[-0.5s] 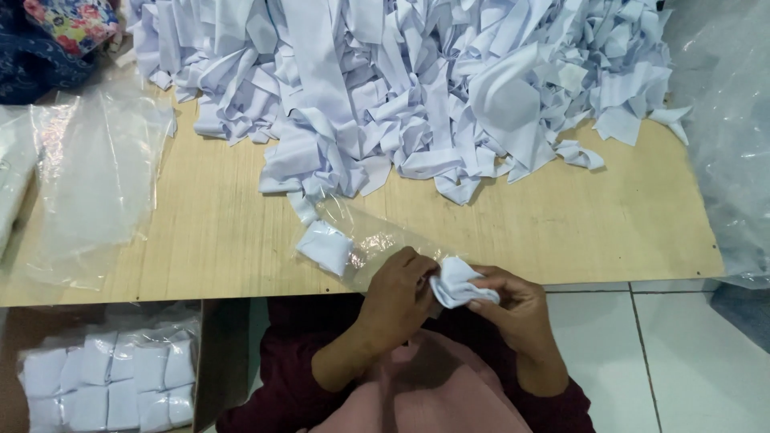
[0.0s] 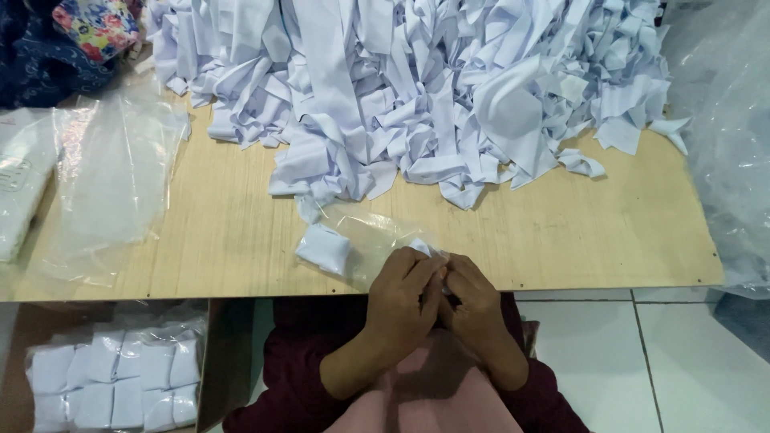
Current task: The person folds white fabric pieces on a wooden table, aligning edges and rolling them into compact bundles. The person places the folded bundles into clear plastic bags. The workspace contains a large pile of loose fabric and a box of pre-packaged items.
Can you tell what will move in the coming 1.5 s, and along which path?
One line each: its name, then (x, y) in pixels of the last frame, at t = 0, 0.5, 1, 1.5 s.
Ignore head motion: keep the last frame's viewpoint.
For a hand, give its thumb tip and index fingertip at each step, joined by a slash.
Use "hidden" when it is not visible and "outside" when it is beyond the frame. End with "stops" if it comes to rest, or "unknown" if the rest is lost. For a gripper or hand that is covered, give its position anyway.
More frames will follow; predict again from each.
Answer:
clear plastic bag containing a white bundle: (365, 243) (376, 241) (383, 242) (391, 261)
left hand: (438, 266)/(445, 257) (436, 290)/(443, 281) (423, 289)/(431, 281) (370, 256)/(375, 239)
right hand: (430, 284)/(432, 275) (438, 278)/(443, 277) (427, 258)/(434, 253) (424, 279)/(435, 280)

